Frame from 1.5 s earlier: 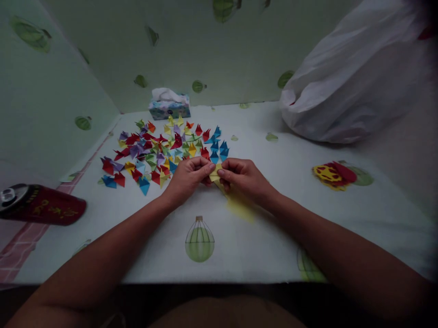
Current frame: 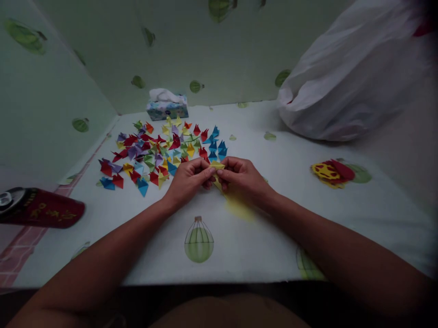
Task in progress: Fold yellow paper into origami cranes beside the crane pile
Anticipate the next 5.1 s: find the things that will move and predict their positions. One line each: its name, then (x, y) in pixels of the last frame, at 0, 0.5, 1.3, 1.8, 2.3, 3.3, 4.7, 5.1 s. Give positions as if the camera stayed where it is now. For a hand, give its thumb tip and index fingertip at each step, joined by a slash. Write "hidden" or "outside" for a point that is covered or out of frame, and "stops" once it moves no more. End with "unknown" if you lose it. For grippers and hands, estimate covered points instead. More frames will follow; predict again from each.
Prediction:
left hand: (222, 168)/(212, 176) (222, 169)/(212, 176) (216, 163)/(211, 171) (218, 167)/(212, 170) (217, 168)/(211, 172) (220, 173)/(211, 176) (216, 165)/(209, 173) (214, 162)/(210, 174)

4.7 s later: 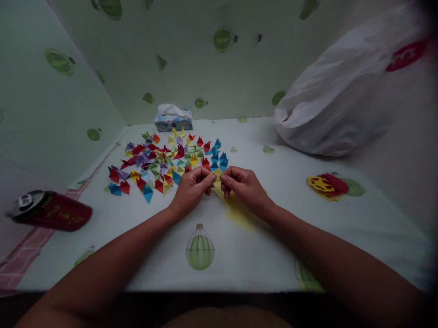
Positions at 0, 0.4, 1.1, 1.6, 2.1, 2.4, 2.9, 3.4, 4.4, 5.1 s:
right hand: (217, 176)/(225, 185) (217, 180)/(224, 190) (219, 176)/(226, 187) (217, 179)/(219, 176) (217, 182)/(217, 177) (219, 176)/(220, 178) (219, 175)/(221, 178) (216, 177)/(218, 177) (217, 180)/(219, 183) (219, 176)/(224, 180)

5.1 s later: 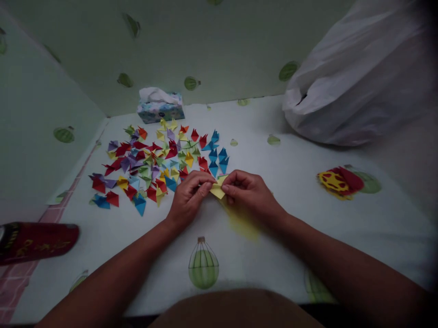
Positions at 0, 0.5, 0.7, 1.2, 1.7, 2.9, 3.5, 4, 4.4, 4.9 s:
left hand: (212, 184)/(216, 185) (216, 191)/(219, 191) (217, 186)/(214, 186) (222, 190)/(220, 188) (222, 189)/(221, 190) (216, 184)/(214, 185) (221, 188)/(216, 190) (221, 190)/(215, 190) (222, 191)/(217, 191) (217, 185)/(218, 190)
right hand: (220, 186)/(226, 189) (219, 186)/(226, 192) (221, 183)/(223, 183) (220, 188)/(223, 187) (224, 187)/(222, 192) (218, 192)/(218, 194) (218, 189)/(224, 190) (220, 190)/(219, 185) (221, 190)/(219, 191) (226, 190)/(219, 195)

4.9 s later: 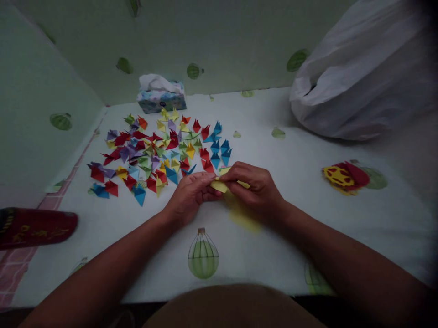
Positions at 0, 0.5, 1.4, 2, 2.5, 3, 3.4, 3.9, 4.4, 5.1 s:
left hand: (220, 175)/(220, 181) (221, 177)/(216, 180) (222, 177)/(218, 181) (224, 181)/(219, 184) (220, 176)/(221, 182) (224, 181)/(221, 181) stops
right hand: (229, 181)/(220, 186) (223, 179)/(226, 177) (223, 182)/(224, 182) (219, 181)/(225, 184) (221, 179)/(226, 182) (220, 178)/(226, 183) (221, 179)/(225, 181) (220, 181)/(225, 185) (220, 183)/(223, 185) (222, 181)/(227, 184)

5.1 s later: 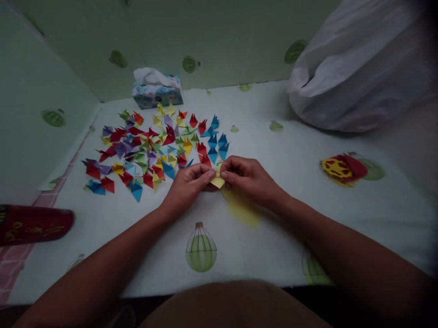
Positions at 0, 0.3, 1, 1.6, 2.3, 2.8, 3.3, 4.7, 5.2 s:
left hand: (222, 173)/(216, 176) (222, 173)/(215, 175) (218, 176)/(218, 177) (220, 172)/(213, 175) (216, 173)/(209, 176) (220, 173)/(205, 168) (220, 175)/(211, 166) (219, 174)/(209, 176) (222, 177)/(209, 179)

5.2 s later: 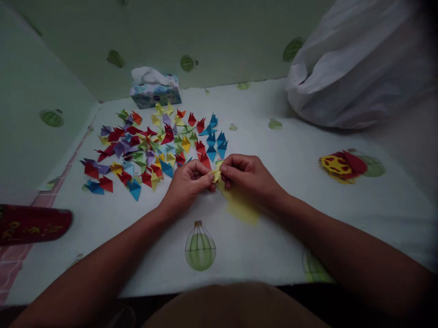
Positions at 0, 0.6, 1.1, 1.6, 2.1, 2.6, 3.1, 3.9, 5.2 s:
right hand: (216, 167)/(225, 176) (215, 171)/(226, 177) (214, 178)/(225, 179) (218, 180)/(224, 181) (214, 180)/(223, 181) (218, 181)/(224, 183) (216, 175)/(227, 179) (216, 178)/(227, 180) (216, 173)/(222, 181)

